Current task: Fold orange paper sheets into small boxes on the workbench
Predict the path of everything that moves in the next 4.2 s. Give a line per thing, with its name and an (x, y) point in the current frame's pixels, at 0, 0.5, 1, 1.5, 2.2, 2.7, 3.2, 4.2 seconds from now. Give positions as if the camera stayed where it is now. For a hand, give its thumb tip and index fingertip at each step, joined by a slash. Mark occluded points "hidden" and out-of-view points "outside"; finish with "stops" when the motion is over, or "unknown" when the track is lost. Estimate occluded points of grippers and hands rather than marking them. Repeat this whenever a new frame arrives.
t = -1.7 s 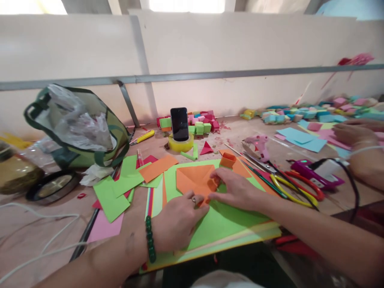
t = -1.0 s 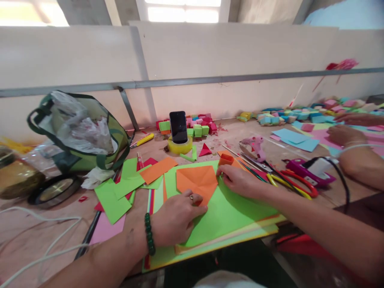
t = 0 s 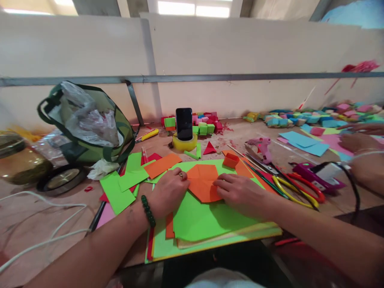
folded orange paper sheet: (203, 182) (198, 183) (196, 182) (196, 181) (196, 180) stops
left hand: (182, 187)/(186, 191) (190, 211)/(196, 212) (191, 214)/(193, 217) (191, 211)/(199, 211) (191, 210)/(200, 211) (191, 212)/(199, 212) (191, 215)/(199, 213) (179, 187)/(183, 193)
right hand: (222, 193)/(220, 196) (215, 195)/(215, 197) (203, 186)/(208, 187) (203, 187)/(208, 187) (205, 190)/(207, 184) (223, 181)/(215, 177) (211, 184)/(216, 179) (219, 186)/(217, 189)

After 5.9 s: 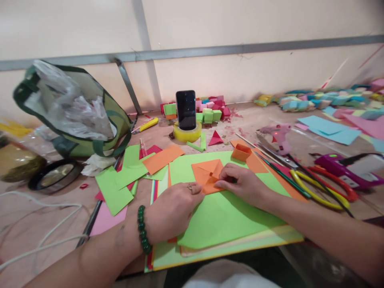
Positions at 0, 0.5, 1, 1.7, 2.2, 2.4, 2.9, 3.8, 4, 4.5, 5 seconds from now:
left hand: (192, 205)/(205, 202) (191, 205)/(202, 207) (192, 207)/(206, 205) (193, 206)/(203, 206) (199, 207)/(216, 195) (201, 207)/(214, 196) (201, 206)/(215, 197) (208, 204)/(221, 193) (201, 208)/(211, 202) (210, 200)/(202, 201) (210, 205)/(208, 199)
right hand: (216, 182)/(223, 185) (215, 184)/(224, 186) (220, 186)/(220, 178) (233, 188)/(231, 190) (248, 196)/(233, 191) (249, 199)/(236, 194) (248, 199)/(232, 190) (234, 200)/(229, 197) (231, 201)/(235, 202) (227, 202)/(230, 198) (226, 198)/(231, 197)

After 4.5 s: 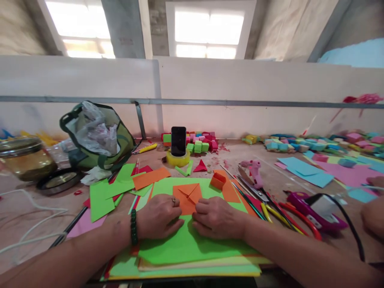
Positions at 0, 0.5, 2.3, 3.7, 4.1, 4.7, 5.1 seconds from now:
right hand: (194, 223)/(199, 221) (194, 218)/(200, 220) (197, 216)/(200, 220) (196, 216)/(198, 219) (196, 215)/(199, 216) (191, 207)/(191, 207) (193, 205)/(191, 208)

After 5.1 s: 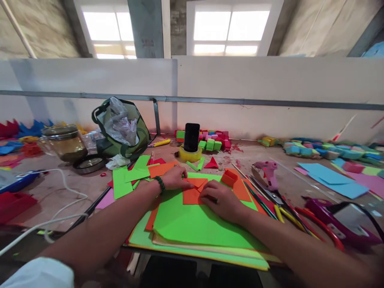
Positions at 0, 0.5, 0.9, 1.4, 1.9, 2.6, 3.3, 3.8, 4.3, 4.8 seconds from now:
folded orange paper sheet: (194, 190) (194, 178) (190, 166) (189, 166) (195, 162) (198, 160) (196, 162) (196, 162) (196, 164) (198, 169)
left hand: (194, 185)/(187, 176) (189, 172)/(189, 167) (192, 167)/(192, 168) (192, 166)/(191, 165) (185, 161)/(186, 151) (193, 166)/(193, 165) (195, 167)/(190, 166) (193, 163)/(189, 167) (194, 165)/(187, 169) (191, 169)/(188, 170)
right hand: (203, 197)/(201, 199) (199, 168)/(202, 163) (198, 165)/(202, 160) (199, 169)/(201, 155) (201, 169)/(198, 167) (202, 165)/(200, 164) (200, 167)/(204, 161) (200, 165)/(205, 167) (199, 170)/(201, 165) (200, 172)/(199, 172)

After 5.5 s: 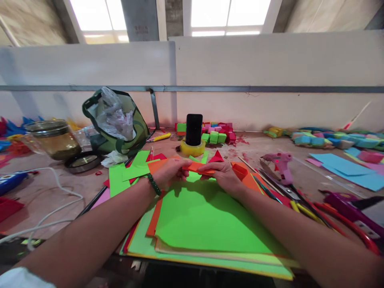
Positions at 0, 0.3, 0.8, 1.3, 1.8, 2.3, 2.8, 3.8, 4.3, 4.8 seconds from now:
folded orange paper sheet: (200, 168) (199, 166) (199, 165) (199, 171) (203, 171) (204, 172) (204, 171) (205, 178) (201, 172) (201, 168)
left hand: (193, 159)/(189, 167) (192, 163)/(188, 164) (192, 162)/(192, 164) (199, 165)/(195, 168) (202, 165)/(197, 172) (201, 167)/(200, 170) (201, 171)/(200, 169) (207, 172)/(198, 180) (199, 166)/(194, 172) (195, 162)/(191, 168)
right hand: (204, 172)/(201, 169) (203, 172)/(200, 169) (201, 169)/(200, 168) (200, 169)/(198, 166) (198, 177)/(199, 180) (199, 178)/(201, 182) (200, 176)/(200, 178) (196, 183)/(198, 189) (200, 173)/(202, 179) (203, 166)/(207, 174)

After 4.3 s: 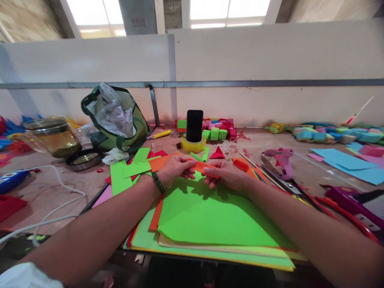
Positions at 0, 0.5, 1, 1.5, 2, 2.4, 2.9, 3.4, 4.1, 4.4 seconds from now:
folded orange paper sheet: (202, 168) (202, 165) (200, 154) (201, 155) (201, 154) (201, 154) (205, 157) (202, 157) stops
left hand: (201, 162)/(195, 168) (196, 159)/(192, 164) (190, 151)/(188, 156) (193, 152)/(190, 159) (192, 151)/(191, 158) (194, 151)/(191, 158) (198, 156)/(195, 161) (200, 158)/(193, 163) (199, 155)/(195, 159) (199, 156)/(194, 158)
right hand: (202, 169)/(204, 175) (205, 163)/(208, 170) (210, 165)/(206, 160) (207, 159)/(208, 163) (210, 160)/(209, 161) (213, 157)/(212, 160) (214, 155)/(214, 159) (213, 152)/(212, 158) (209, 157)/(211, 160) (209, 157)/(210, 159)

